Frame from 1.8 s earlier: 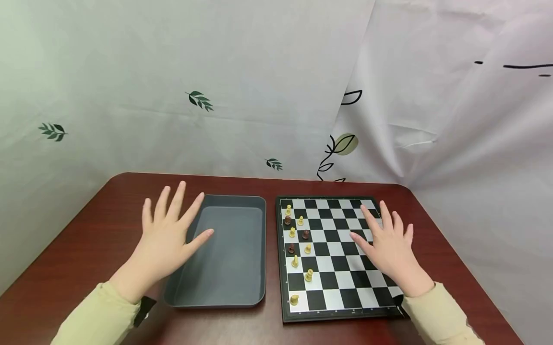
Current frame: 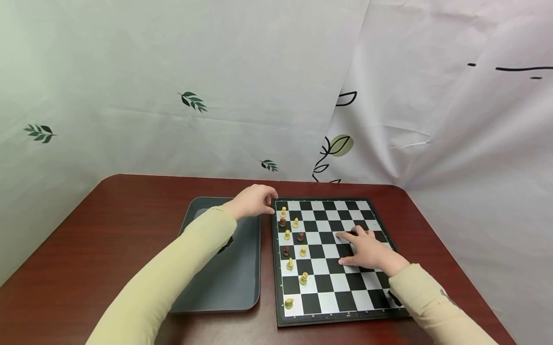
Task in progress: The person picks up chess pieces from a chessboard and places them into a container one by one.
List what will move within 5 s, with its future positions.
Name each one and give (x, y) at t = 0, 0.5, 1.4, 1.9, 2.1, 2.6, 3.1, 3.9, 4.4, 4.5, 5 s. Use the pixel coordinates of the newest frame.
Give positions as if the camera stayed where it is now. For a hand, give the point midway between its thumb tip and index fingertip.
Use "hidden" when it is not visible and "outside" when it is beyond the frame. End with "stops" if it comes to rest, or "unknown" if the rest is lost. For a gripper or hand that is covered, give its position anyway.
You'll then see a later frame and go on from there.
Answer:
cream chess piece: (283, 212) (283, 212) (284, 211) (283, 209) (282, 207) (276, 202) (270, 203) (256, 208) (249, 213) stops
left hand: (272, 207) (277, 208) (281, 214) (280, 211) (279, 209) (274, 205) (266, 204) (252, 212) (244, 216) stops

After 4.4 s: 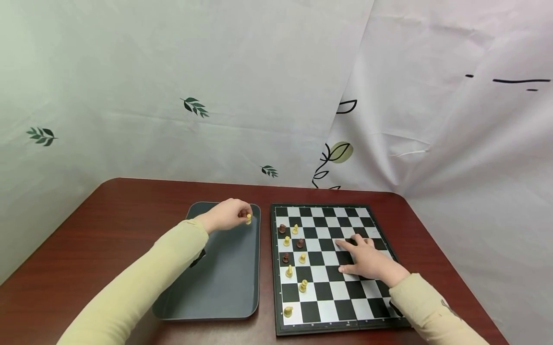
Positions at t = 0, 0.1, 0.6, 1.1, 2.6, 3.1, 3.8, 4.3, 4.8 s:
left hand: (244, 221) (244, 222) (244, 223) (245, 224) (241, 220) (246, 215) (261, 218) (276, 225) (281, 228)

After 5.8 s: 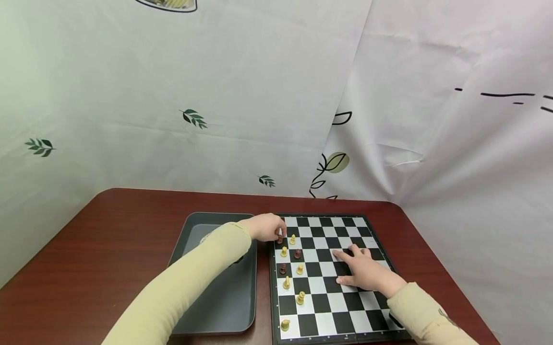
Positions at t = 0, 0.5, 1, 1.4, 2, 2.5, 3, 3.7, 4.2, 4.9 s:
dark brown chess piece: (280, 240) (280, 239) (280, 239) (280, 233) (276, 229) (270, 228) (259, 230) (247, 233) (245, 238) (244, 240)
left hand: (277, 240) (277, 240) (277, 239) (278, 235) (272, 230) (264, 229) (253, 232) (242, 237) (240, 242) (239, 244)

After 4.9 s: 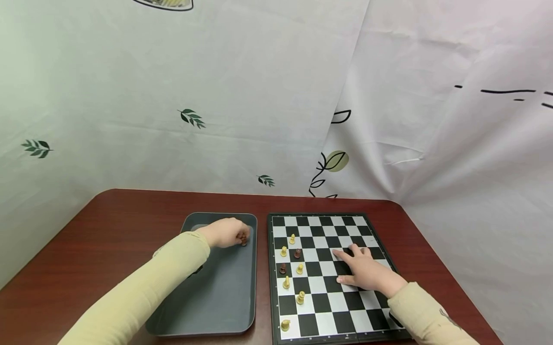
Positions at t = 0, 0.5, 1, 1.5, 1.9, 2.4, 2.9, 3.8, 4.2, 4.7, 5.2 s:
left hand: (238, 244) (237, 244) (237, 243) (238, 238) (243, 238) (252, 240) (268, 247) (280, 250) (281, 253) stops

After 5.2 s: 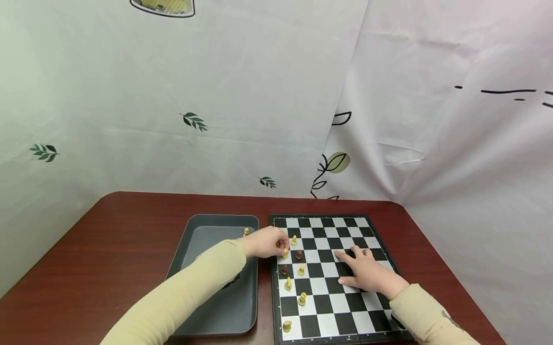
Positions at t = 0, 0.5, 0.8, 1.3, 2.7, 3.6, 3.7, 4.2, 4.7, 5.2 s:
cream chess piece: (285, 253) (286, 249) (284, 248) (281, 246) (256, 248) (245, 252) stops
left hand: (281, 255) (282, 251) (280, 249) (277, 249) (250, 250) (239, 256) stops

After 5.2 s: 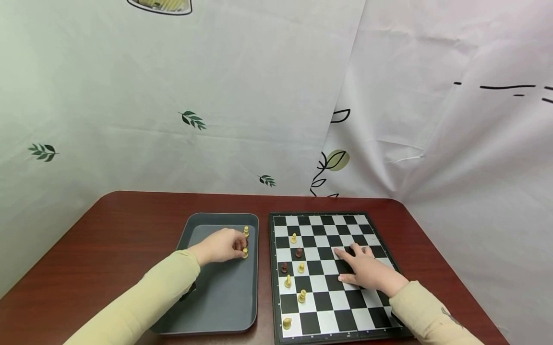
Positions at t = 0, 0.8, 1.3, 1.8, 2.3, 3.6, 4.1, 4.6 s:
left hand: (239, 256) (238, 249) (242, 251) (254, 255) (271, 257) (281, 272) stops

